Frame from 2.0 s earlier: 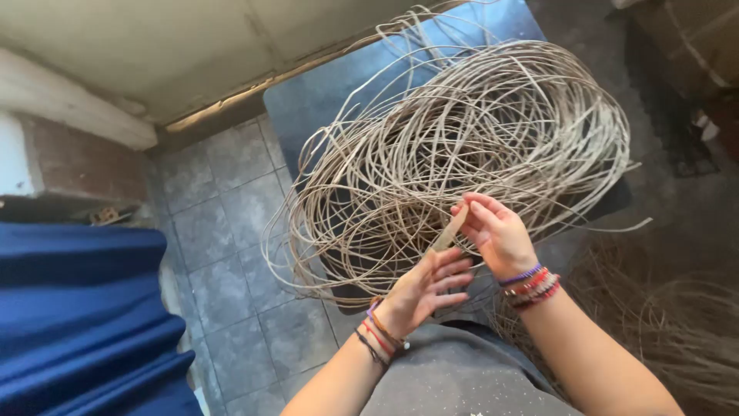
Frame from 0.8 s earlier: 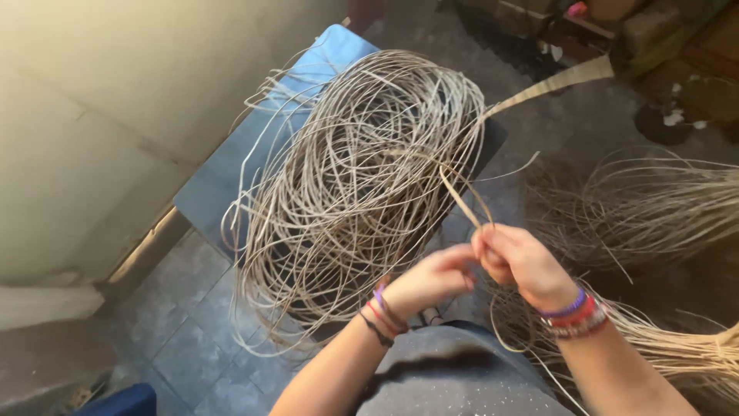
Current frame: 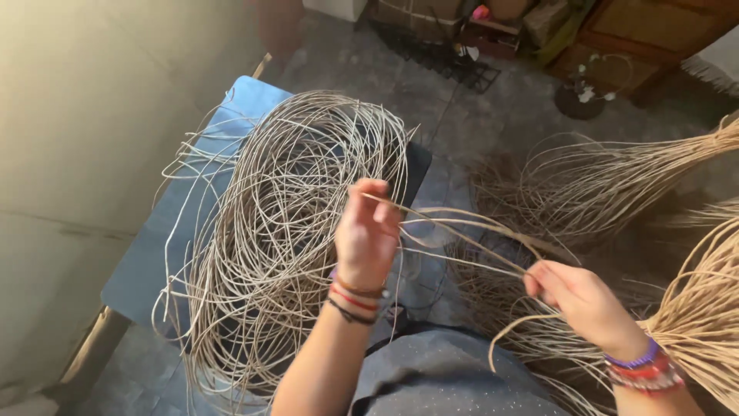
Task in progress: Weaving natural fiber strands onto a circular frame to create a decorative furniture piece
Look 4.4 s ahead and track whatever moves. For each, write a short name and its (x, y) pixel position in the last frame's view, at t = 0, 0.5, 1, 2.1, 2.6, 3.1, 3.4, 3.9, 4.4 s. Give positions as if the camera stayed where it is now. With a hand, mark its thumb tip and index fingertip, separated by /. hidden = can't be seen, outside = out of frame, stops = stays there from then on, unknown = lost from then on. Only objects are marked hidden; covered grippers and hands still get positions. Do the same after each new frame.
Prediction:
long tan fiber strand: (497, 257) (482, 259) (536, 374) (526, 411) outside outside outside outside outside
left hand: (355, 188)/(371, 186) (504, 339)/(504, 346) (447, 256)/(461, 272) (481, 335)/(501, 351) (493, 365)/(499, 382) (491, 363)/(506, 389) (496, 359)/(492, 382) outside outside
right hand: (538, 266)/(533, 299) (496, 275)/(473, 274) (568, 413)/outside outside outside outside outside outside outside

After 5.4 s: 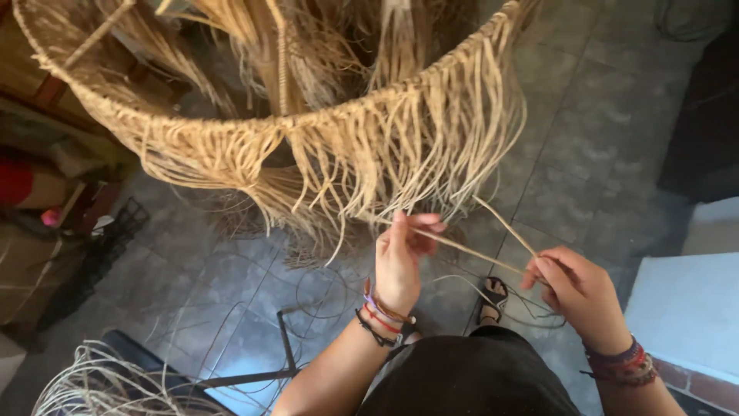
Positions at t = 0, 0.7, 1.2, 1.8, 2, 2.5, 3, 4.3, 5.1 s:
long tan fiber strand: (491, 260) (630, 189) (635, 155) (597, 86) (579, 108) (567, 90) (529, 161) (536, 79) (453, 31)
left hand: (399, 213)/(437, 220) (627, 163)/(648, 154) (650, 146)/(601, 183) (479, 138)/(477, 142) (596, 125)/(559, 72) (593, 95)/(547, 66) (586, 92)/(541, 67) (485, 141)/(497, 115) (525, 44)/(477, 39)
right hand: (543, 260)/(531, 279) (649, 204)/(634, 213) (652, 165)/(640, 177) (651, 85)/(652, 103) (586, 114)/(580, 122) (572, 95)/(578, 95) (568, 96)/(567, 94) (564, 48)/(569, 57) (481, 8)/(479, 13)

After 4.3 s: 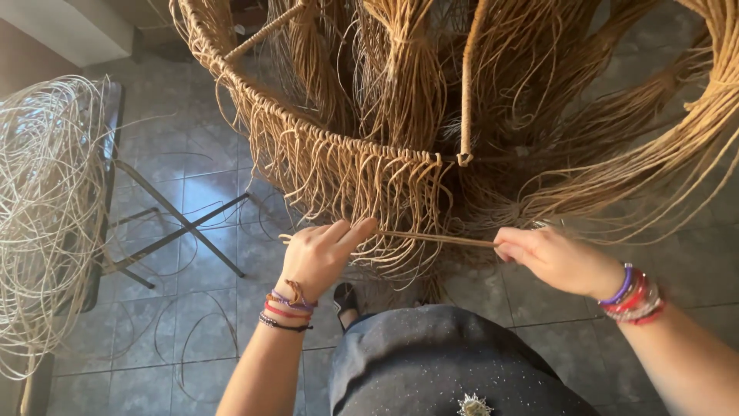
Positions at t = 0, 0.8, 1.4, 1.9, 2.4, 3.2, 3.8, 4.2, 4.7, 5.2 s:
long tan fiber strand: (445, 239) (424, 135) (434, 163) (449, 186) (453, 174) (462, 193) (454, 180) stops
left hand: (349, 229)/(372, 223) (477, 209)/(446, 163) (465, 183)/(448, 178) (447, 244)/(440, 244) (419, 146)/(423, 138) (439, 184)/(444, 165) (391, 175)/(401, 162) (357, 171)/(372, 155) (314, 168)/(320, 153) (382, 178)/(366, 144)
right hand: (505, 249)/(505, 260) (447, 140)/(447, 143) (420, 142)/(431, 145) (459, 224)/(440, 202) (475, 190)/(467, 185) (454, 197)/(445, 201) (459, 199)/(446, 199) (463, 201)/(447, 205) (463, 208)/(446, 203) (460, 210)/(442, 204)

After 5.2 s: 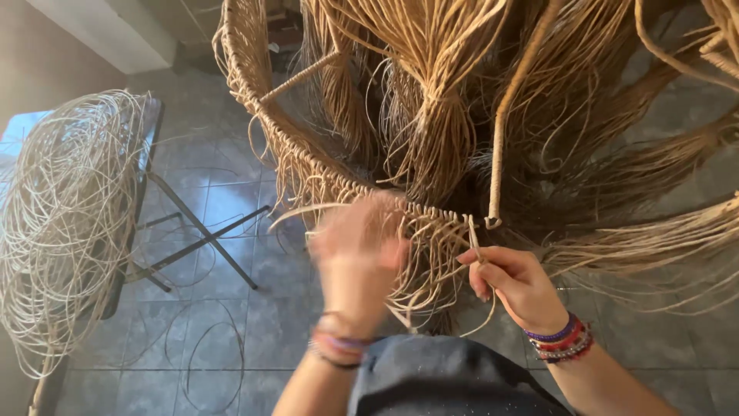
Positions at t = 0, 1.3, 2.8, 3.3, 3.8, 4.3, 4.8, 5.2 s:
long tan fiber strand: hidden hidden hidden hidden outside (108, 179) outside outside
left hand: (403, 228)/(390, 196) (428, 131)/(440, 174) (406, 321)/(457, 315) (156, 294)/(168, 296) (46, 302)/(58, 297) (18, 240)/(21, 234) (35, 194)/(71, 168) (20, 179)/(37, 176)
right hand: (481, 266)/(463, 258) (487, 264)/(471, 268) (482, 259)/(486, 224) (201, 333)/(181, 294) (98, 299)/(70, 281) (142, 219)/(123, 210) (34, 202)/(32, 199) (35, 161)/(34, 160)

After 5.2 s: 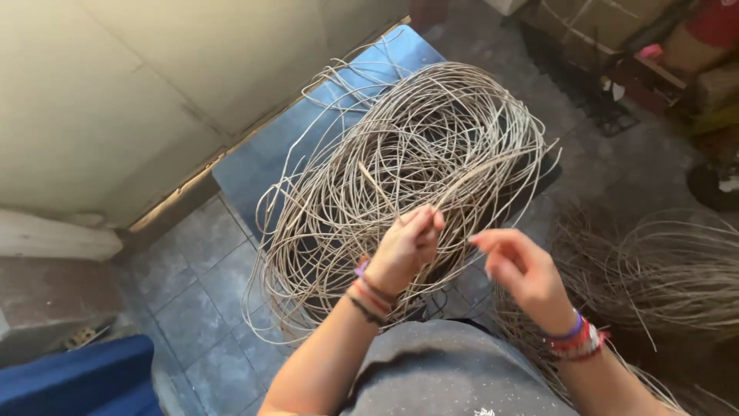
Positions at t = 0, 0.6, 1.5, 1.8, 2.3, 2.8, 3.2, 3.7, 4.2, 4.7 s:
long tan fiber strand: (448, 196) (477, 203) (504, 235) (482, 252) (518, 204) (532, 191) (547, 239) (503, 270) (434, 287) (486, 342)
left hand: (427, 210)/(443, 224) (454, 223)/(476, 234) (486, 260)/(486, 279) (464, 190)/(486, 198) (503, 209)/(541, 210) (521, 209)/(560, 204) (522, 252)/(550, 267) (484, 271)/(486, 269) (476, 265)/(506, 276) (491, 283)/(534, 267)
right hand: (488, 258)/(479, 241) (464, 289)/(450, 293) (526, 175)/(493, 169) (497, 285)/(505, 309) (540, 311)/(546, 339) (546, 314)/(537, 339) (547, 281)/(520, 292) (547, 219)/(499, 235) (503, 224)/(496, 268) (520, 290)/(500, 300)

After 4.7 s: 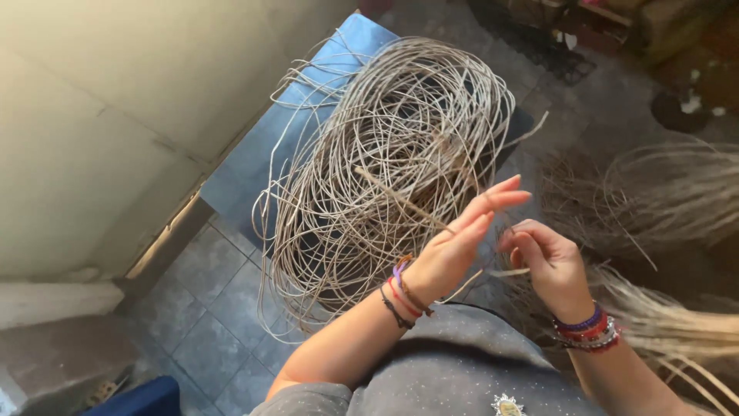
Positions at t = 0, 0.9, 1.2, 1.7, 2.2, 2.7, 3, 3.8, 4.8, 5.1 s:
long tan fiber strand: (497, 273) outside outside outside outside outside outside outside outside outside
left hand: (490, 220)/(526, 197) outside outside outside outside outside outside outside outside outside
right hand: (518, 229)/(503, 244) outside outside outside outside outside outside outside outside outside

